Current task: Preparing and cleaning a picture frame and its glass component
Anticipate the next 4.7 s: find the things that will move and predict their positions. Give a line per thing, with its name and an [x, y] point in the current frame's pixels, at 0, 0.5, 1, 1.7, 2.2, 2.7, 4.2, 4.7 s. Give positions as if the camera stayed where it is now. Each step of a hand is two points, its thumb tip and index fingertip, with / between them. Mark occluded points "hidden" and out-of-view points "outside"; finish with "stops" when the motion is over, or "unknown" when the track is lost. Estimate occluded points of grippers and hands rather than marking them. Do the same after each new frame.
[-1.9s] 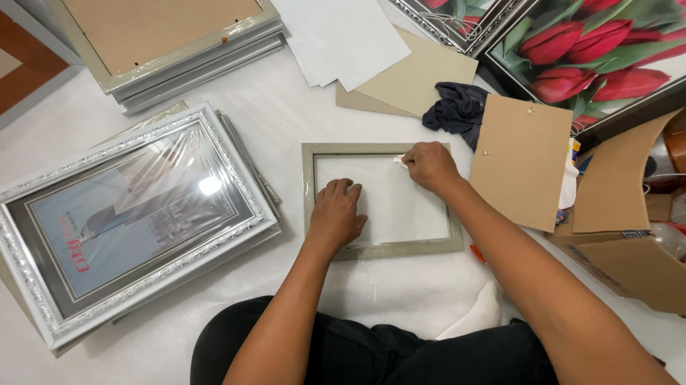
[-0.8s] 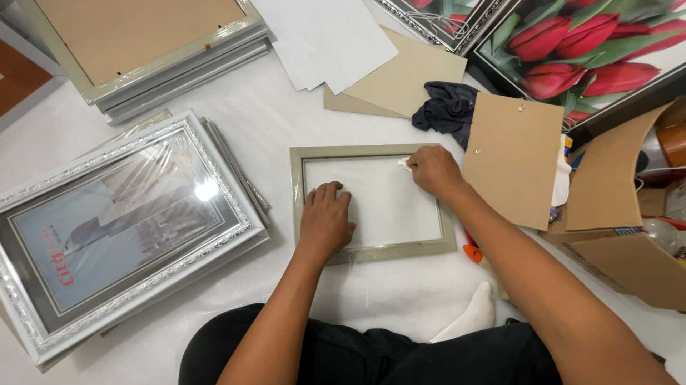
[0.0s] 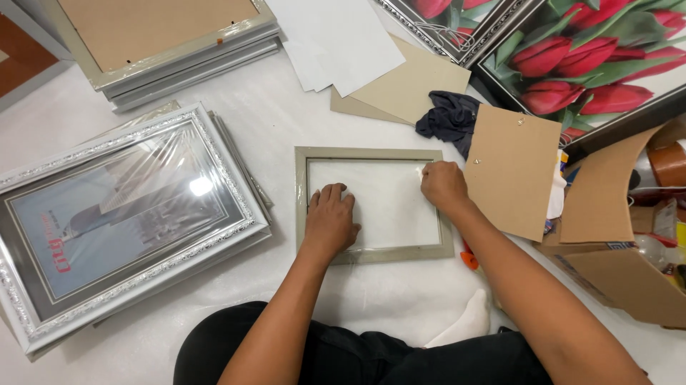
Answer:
crumpled white tissue: [422, 174] [413, 219] [465, 246] [470, 219] [483, 193] stops
paintbrush with orange-tipped handle: [473, 262] [473, 262] [473, 262] [473, 262] [483, 252] [502, 237] [460, 216] [414, 210]
left hand: [355, 230]/[349, 198] [359, 226]/[351, 192] [407, 278]/[395, 247] [417, 269]/[396, 239] [310, 237]/[286, 223] [304, 233]/[291, 243] [329, 256]/[296, 242] [327, 258]/[297, 245]
right hand: [429, 176]/[423, 177] [423, 219]/[417, 217] [459, 236]/[455, 224] [463, 222]/[464, 207] [476, 246]/[479, 233] [493, 206]/[496, 213] [457, 211]/[449, 204] [400, 208]/[400, 210]

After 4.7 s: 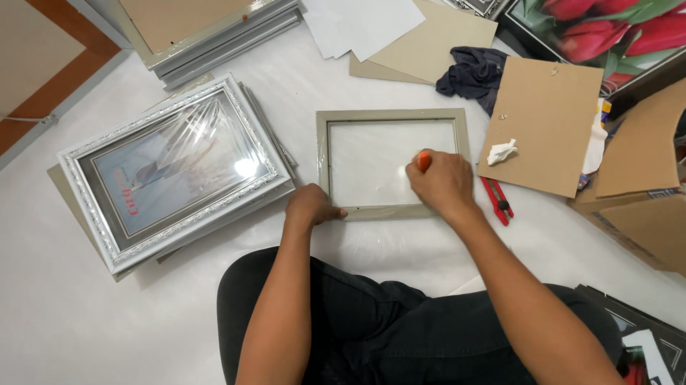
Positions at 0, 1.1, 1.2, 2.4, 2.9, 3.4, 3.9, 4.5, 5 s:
paintbrush with orange-tipped handle: [424, 164] [358, 166] [387, 160] [341, 136] [337, 129] [421, 132] [458, 122] [321, 112] [335, 173]
right hand: [415, 166]/[417, 170] [369, 155]/[365, 154] [398, 149]/[394, 147] [347, 140]/[353, 152] [352, 121]/[352, 129] [440, 115]/[443, 121] [472, 101]/[475, 112] [337, 107]/[334, 109] [354, 161]/[351, 162]

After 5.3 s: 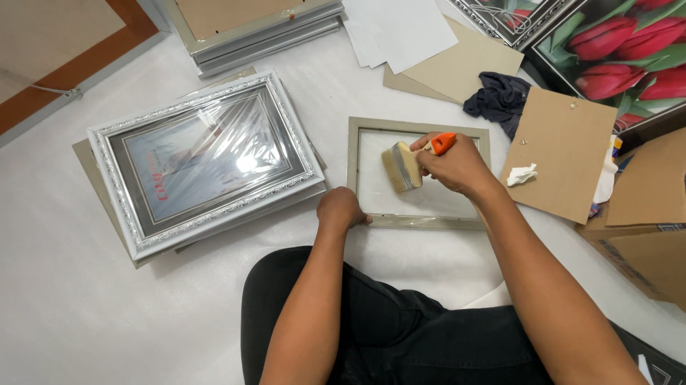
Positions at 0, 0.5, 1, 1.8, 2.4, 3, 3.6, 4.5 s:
paintbrush with orange-tipped handle: [411, 161] [454, 191] [481, 165] [424, 151] [415, 174] [403, 173] [432, 142] [545, 195]
left hand: [369, 224]/[345, 206] [371, 224]/[344, 209] [372, 223]/[346, 209] [369, 221]/[345, 206] [373, 220]/[347, 205] [372, 217]/[347, 204] [373, 214]/[345, 201] [383, 205]/[342, 194]
right hand: [421, 156]/[414, 152] [466, 184]/[461, 175] [490, 154]/[495, 160] [442, 137]/[440, 142] [424, 167]/[419, 164] [396, 176]/[399, 182] [448, 128]/[445, 132] [564, 190]/[561, 187]

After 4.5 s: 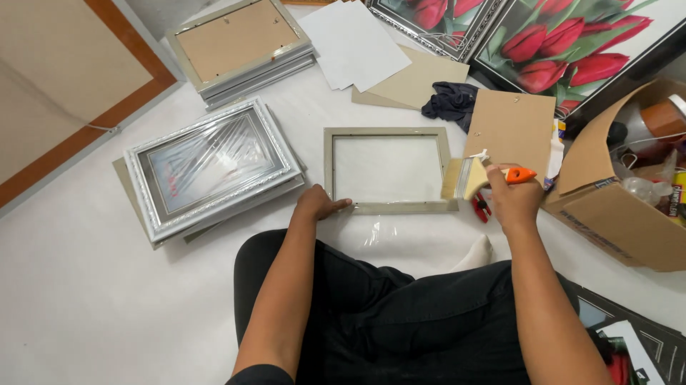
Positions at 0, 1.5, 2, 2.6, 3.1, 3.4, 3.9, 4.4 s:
paintbrush with orange-tipped handle: [478, 178] [504, 146] [479, 211] [495, 230] stops
clear plastic film: [381, 232] [393, 237] [390, 217] [399, 176] [398, 187] [408, 224] [393, 244] [370, 225]
left hand: [353, 202]/[322, 199] [387, 235]/[385, 233] [377, 220]/[378, 215] [375, 163]/[374, 164] [378, 176]/[374, 176] [386, 242]/[383, 243] [414, 222]/[395, 224] [469, 244]/[466, 242]
right hand: [491, 171]/[492, 170] [494, 150]/[484, 149] [464, 211]/[466, 206] [419, 204]/[417, 211] [421, 201]/[418, 209] [436, 200]/[436, 209] [456, 187]/[456, 197] [564, 299]/[554, 282]

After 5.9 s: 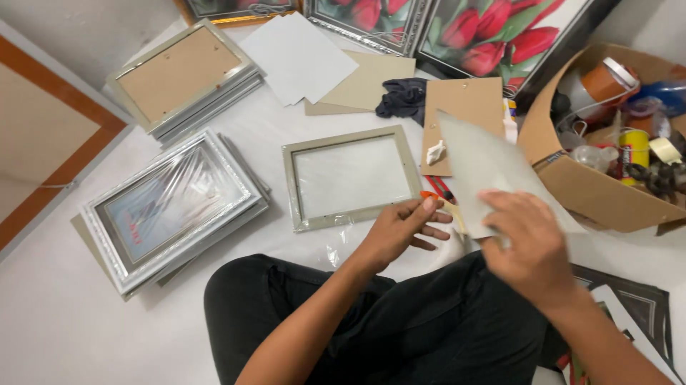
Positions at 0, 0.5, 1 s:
dark-bordered blue picture sheet: [498, 176] [305, 151] [282, 139]
left hand: [430, 201]/[444, 209] [296, 179]/[302, 171] [278, 176]/[288, 164]
right hand: [491, 234]/[489, 223] [320, 180]/[318, 140] [297, 108]/[308, 62]

